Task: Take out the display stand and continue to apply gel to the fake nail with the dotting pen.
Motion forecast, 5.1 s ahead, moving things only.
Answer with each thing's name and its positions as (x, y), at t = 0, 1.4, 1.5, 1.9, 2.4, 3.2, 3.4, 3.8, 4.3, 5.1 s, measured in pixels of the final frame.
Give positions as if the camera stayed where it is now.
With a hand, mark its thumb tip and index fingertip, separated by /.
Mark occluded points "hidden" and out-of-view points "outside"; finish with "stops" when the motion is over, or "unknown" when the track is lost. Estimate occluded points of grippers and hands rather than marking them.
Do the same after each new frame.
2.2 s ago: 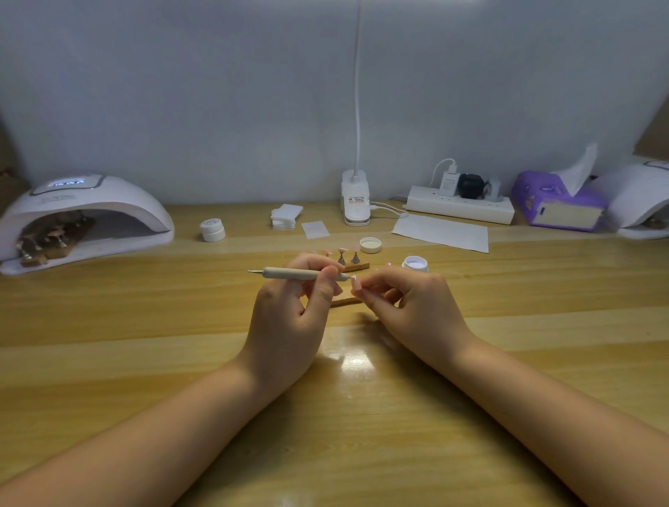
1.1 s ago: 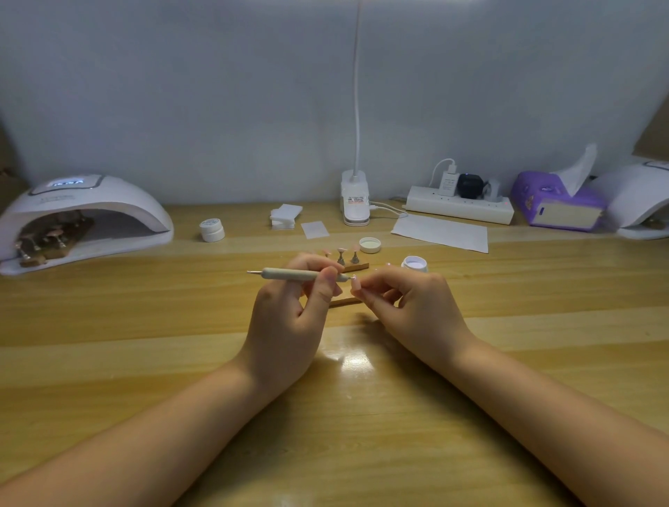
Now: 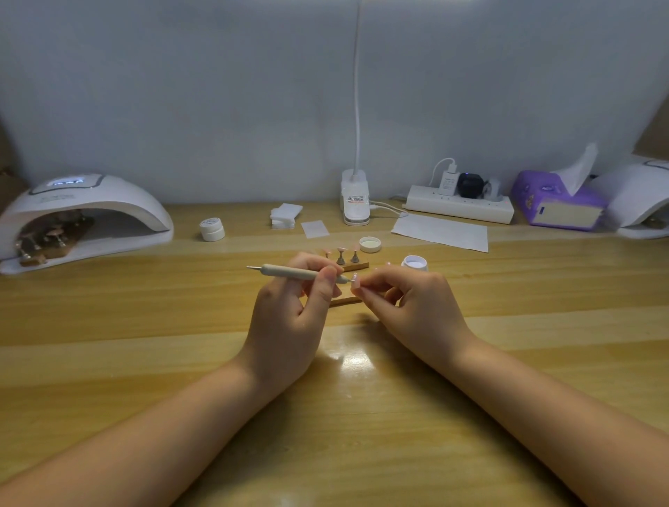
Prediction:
white dotting pen: (301, 274) (301, 273) (297, 274) (297, 275) (301, 276) (269, 258) (276, 260) stops
left hand: (330, 267)/(341, 270) (331, 266)/(342, 268) (327, 264)/(340, 265) (331, 266)/(343, 269) (334, 267)/(345, 271) (290, 247)/(308, 249) (299, 250)/(316, 252) (303, 251)/(321, 256) (294, 253)/(314, 259) (296, 253)/(315, 258)
right hand: (355, 288)/(353, 283) (356, 287)/(351, 281) (356, 289)/(352, 281) (358, 285)/(357, 281) (358, 287)/(355, 281) (361, 279)/(360, 272) (361, 281)/(360, 277) (361, 285)/(359, 283) (392, 258)/(405, 242) (406, 267)/(434, 233)

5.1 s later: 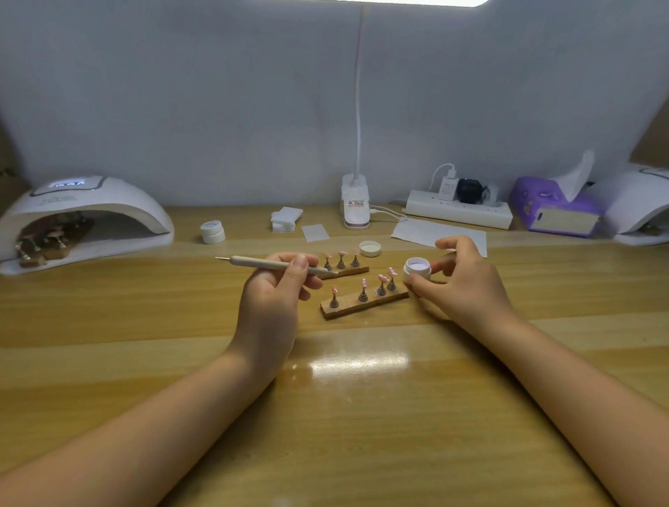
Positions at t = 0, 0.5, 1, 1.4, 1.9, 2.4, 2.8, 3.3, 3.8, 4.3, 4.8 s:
white dotting pen: (277, 266) (292, 265) (306, 266) (281, 248) (274, 255) (281, 249) (280, 249) (279, 257) (276, 260) (276, 264) (274, 265)
open white gel jar: (417, 271) (364, 283) (352, 294) (355, 289) (356, 283) (362, 278) (412, 250) (426, 271) stops
left hand: (297, 257)/(316, 262) (325, 258)/(335, 265) (337, 268)/(342, 273) (311, 236)/(327, 251) (302, 255)/(319, 252) (306, 236)/(323, 243) (292, 229)/(315, 242) (294, 242)/(314, 252) (293, 247)/(313, 258) stops
right hand: (406, 272)/(434, 238) (360, 302)/(376, 244) (346, 313)/(364, 253) (351, 309)/(372, 251) (347, 300)/(378, 243) (351, 291)/(384, 235) (398, 253)/(439, 220) (417, 271)/(451, 243) (378, 278)/(378, 285) (393, 251)/(393, 252) (410, 238)/(399, 243)

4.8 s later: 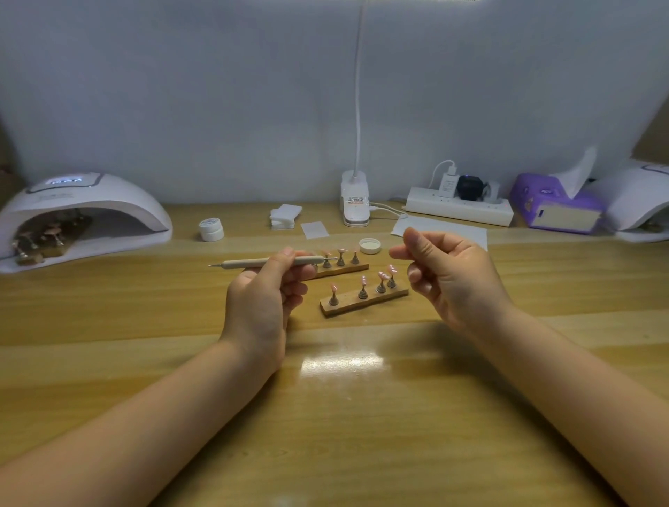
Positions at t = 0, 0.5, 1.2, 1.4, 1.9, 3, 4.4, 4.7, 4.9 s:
white dotting pen: (273, 262) (272, 262) (276, 265) (277, 265) (284, 260) (297, 274) stops
fake nail on metal holder: (363, 289) (363, 289) (363, 285) (360, 288) (364, 282) (360, 277) stops
left hand: (289, 246)/(315, 254) (289, 248)/(314, 254) (292, 253)/(314, 259) (294, 253)/(316, 257) (311, 252)/(324, 259) (335, 267)/(342, 265) (330, 261)/(335, 255) (328, 265)/(338, 260) (329, 264)/(340, 260)
right hand: (411, 235)/(399, 240) (428, 218)/(391, 244) (358, 286)/(358, 283) (359, 285)/(356, 281) (359, 285)/(356, 284) (359, 284)/(351, 273) (361, 279)/(354, 267) stops

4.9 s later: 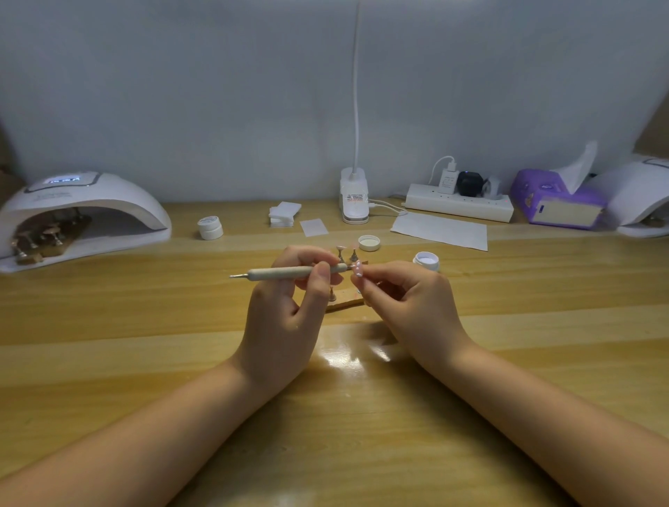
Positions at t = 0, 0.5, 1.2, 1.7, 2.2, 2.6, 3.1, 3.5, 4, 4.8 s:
white dotting pen: (294, 273) (295, 274) (293, 272) (293, 272) (280, 261) (280, 262) (279, 263) (285, 264) (286, 263) (281, 261)
fake nail on metal holder: (331, 296) (331, 296) (331, 296) (331, 296) (331, 296) (331, 296) (331, 296) (345, 295) (345, 294) (361, 282)
wooden nail display stand: (354, 299) (354, 299) (354, 299) (354, 299) (354, 299) (354, 299) (354, 299) (368, 298) (366, 302) (351, 294)
left hand: (327, 261)/(338, 257) (330, 265)/(341, 259) (326, 259)/(335, 255) (328, 262)/(340, 256) (308, 252)/(323, 247) (305, 253)/(318, 252) (306, 252)/(322, 253) (308, 252)/(325, 254) (309, 252)/(327, 255) (310, 252)/(321, 249)
right hand: (357, 279)/(351, 264) (358, 280)/(351, 263) (355, 281)/(352, 260) (355, 282)/(351, 264) (355, 277)/(356, 279) (361, 285)/(359, 282) (362, 289)/(376, 288) (343, 295)/(350, 292) (345, 292)/(337, 285) (359, 285)/(357, 280)

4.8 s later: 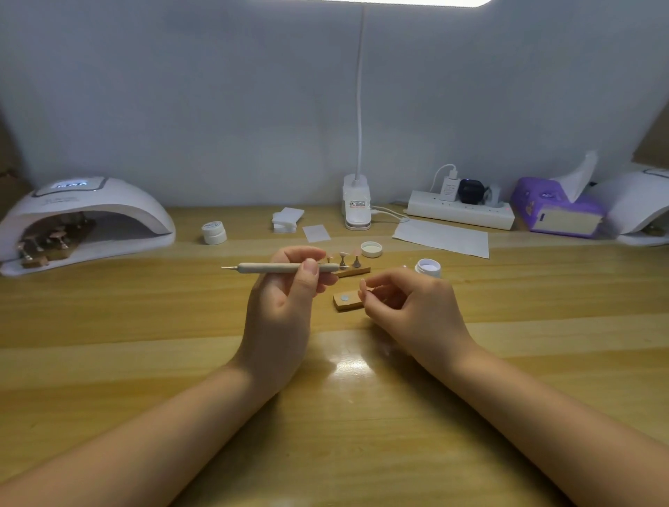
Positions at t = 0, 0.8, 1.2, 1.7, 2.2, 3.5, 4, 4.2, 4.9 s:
white dotting pen: (285, 268) (300, 280) (303, 280) (302, 279) (303, 279) (302, 279) (299, 279) (292, 274) (301, 281)
left hand: (314, 258)/(325, 256) (328, 272)/(342, 269) (332, 271)/(344, 271) (330, 274)/(344, 271) (330, 274)/(344, 271) (331, 274)/(344, 273) (327, 272)/(342, 269) (320, 265)/(335, 263) (332, 272)/(345, 272)

